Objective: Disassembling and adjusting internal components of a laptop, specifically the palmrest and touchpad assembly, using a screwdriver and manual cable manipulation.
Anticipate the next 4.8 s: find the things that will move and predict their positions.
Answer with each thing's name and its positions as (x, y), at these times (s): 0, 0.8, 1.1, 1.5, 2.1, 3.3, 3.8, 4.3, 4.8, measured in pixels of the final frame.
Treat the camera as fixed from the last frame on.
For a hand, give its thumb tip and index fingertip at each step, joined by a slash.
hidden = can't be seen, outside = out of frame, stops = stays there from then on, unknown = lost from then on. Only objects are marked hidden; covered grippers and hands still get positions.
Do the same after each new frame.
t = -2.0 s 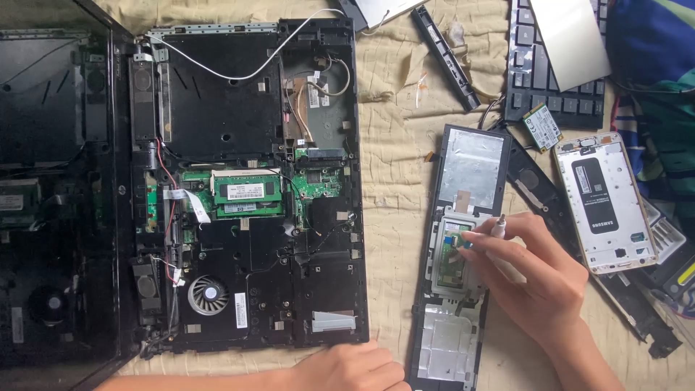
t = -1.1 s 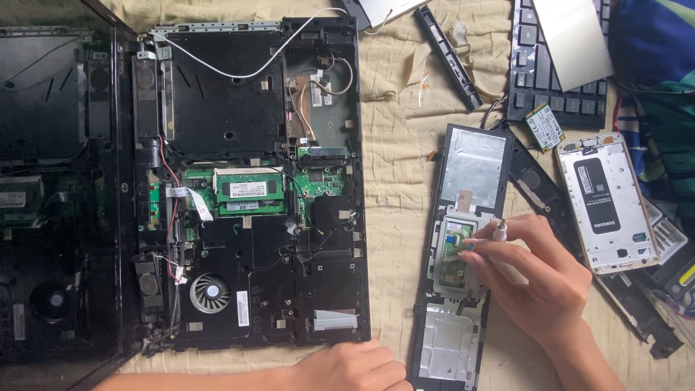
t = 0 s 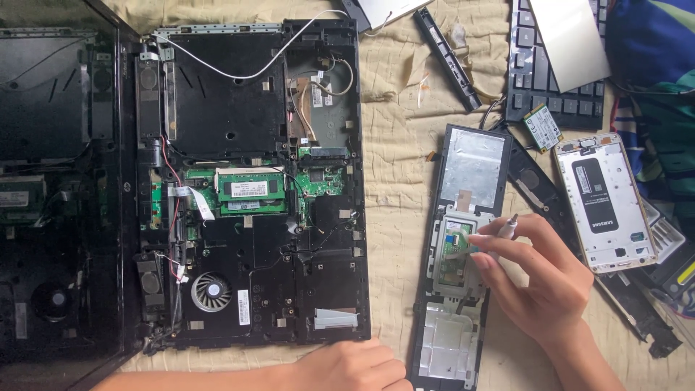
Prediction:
small silver screwdriver: (505, 232) (498, 229) (536, 256) (508, 263) (497, 264) (511, 238) (511, 241) (480, 273) (426, 285)
white ribbon cable with blue tip: (458, 251) (458, 252) (483, 261) (471, 271) (469, 265) (473, 259) (472, 259) (456, 276) (425, 267)
left hand: (407, 390)/outside (412, 390)/outside (408, 385)/outside (400, 376)/(385, 388) (402, 385)/(385, 390) outside outside (412, 309)/(407, 317) (412, 303)/(416, 281)
right hand: (482, 251)/(479, 242) (471, 246)/(478, 240) (508, 271)/(510, 265) (495, 287)/(484, 281) (485, 280)/(488, 281) (496, 256)/(494, 258) (492, 258)/(492, 260) (460, 297)/(451, 287) (413, 301)/(418, 295)

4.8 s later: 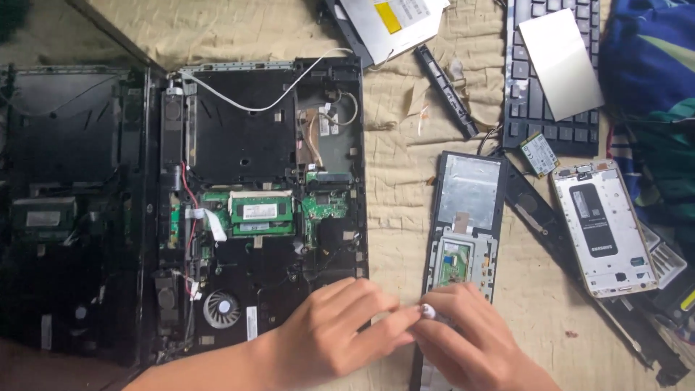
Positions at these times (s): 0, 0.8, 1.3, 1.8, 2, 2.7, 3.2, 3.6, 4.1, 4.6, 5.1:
small silver screwdriver: (428, 313) (428, 321) (442, 316) (487, 292) (487, 289) (484, 284) (484, 281) (485, 280) (484, 281) (484, 277) (485, 273)
white ribbon cable with blue tip: (426, 295) (427, 299) (429, 309) (431, 304) (430, 302) (430, 301) (424, 284) (425, 281) (426, 283) stops
left hand: (412, 333)/(416, 310) (404, 325)/(408, 318) (409, 329)/(409, 318) (404, 326)/(400, 316) (403, 325)/(399, 316) (401, 322)/(398, 316) (389, 296)/(386, 285) (388, 291)/(387, 280) (387, 290)/(389, 283) (391, 295)/(389, 286) (395, 301)/(387, 295)
right hand: (414, 330)/(419, 323) (419, 335)/(412, 330) (421, 333)/(422, 325) (464, 296)/(459, 293) (464, 292)/(458, 288) (462, 291)/(455, 284) (464, 287)/(456, 283) stops

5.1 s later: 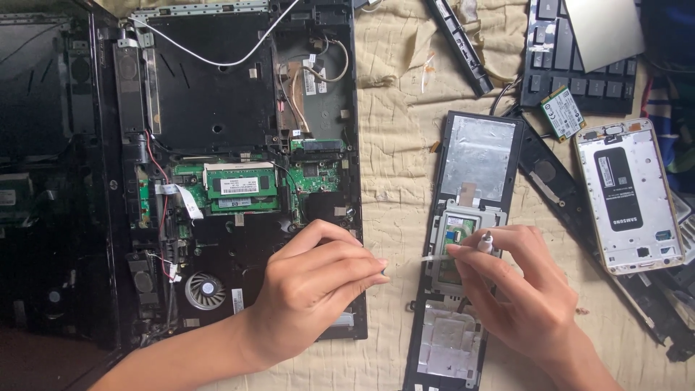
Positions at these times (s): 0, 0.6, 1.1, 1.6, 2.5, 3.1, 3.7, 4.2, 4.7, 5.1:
small silver screwdriver: (485, 245) (486, 242) (488, 242) (488, 241) (514, 234) (485, 121) (494, 117) (498, 162) (498, 186) (496, 186)
white ribbon cable with blue tip: (425, 260) (425, 258) (425, 261) (426, 257) (464, 224) stops
left hand: (387, 275)/(380, 270) (388, 278)/(383, 271) (387, 277)/(384, 272) (389, 278)/(384, 271) (406, 317)/(398, 286) (406, 336)/(417, 296) (406, 353)/(425, 302) (402, 339)/(422, 302) (402, 334)/(421, 301) (403, 331)/(421, 301)
right hand: (460, 255)/(457, 253) (462, 253)/(458, 249) (464, 252)/(459, 247) (464, 252)/(458, 247) (508, 240)/(574, 210) (467, 124)/(490, 123) (488, 107)/(500, 113) (489, 159)/(470, 133) (501, 178)/(460, 149) (502, 177)/(465, 148)

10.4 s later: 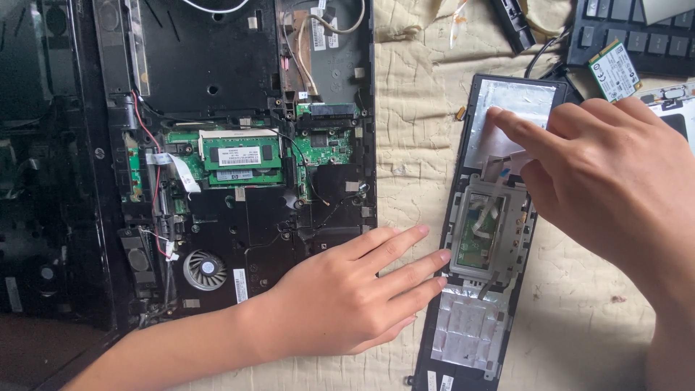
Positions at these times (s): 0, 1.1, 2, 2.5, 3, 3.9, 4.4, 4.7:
small silver screwdriver: (523, 157) (517, 158) (592, 134) (604, 210) (564, 174) (552, 177) stops
right hand: (536, 144)/(495, 111) (525, 153)/(485, 104) (583, 142)/(561, 53) (591, 215)/(554, 153) (574, 175)/(523, 131) (570, 181)/(519, 133) stops

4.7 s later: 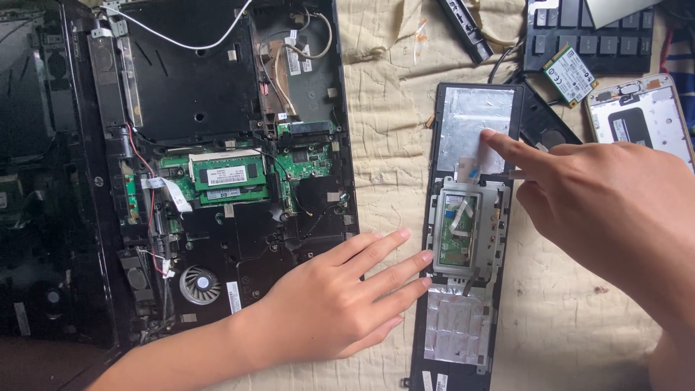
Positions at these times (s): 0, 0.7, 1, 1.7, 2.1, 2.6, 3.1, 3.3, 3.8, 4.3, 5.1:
small silver screwdriver: (521, 175) (509, 178) (514, 183) (542, 200) (542, 207) (522, 201) (503, 182) (547, 174) (514, 162) (519, 182) (504, 221)
right hand: (543, 178)/(491, 137) (531, 187)/(486, 131) (530, 188)/(493, 127) (541, 201)/(494, 165) (553, 209)/(508, 170) (545, 203)/(494, 155) (520, 182)/(485, 138) (546, 185)/(501, 131) (535, 107)/(462, 96) (517, 141)/(469, 95) (473, 177)/(517, 203)

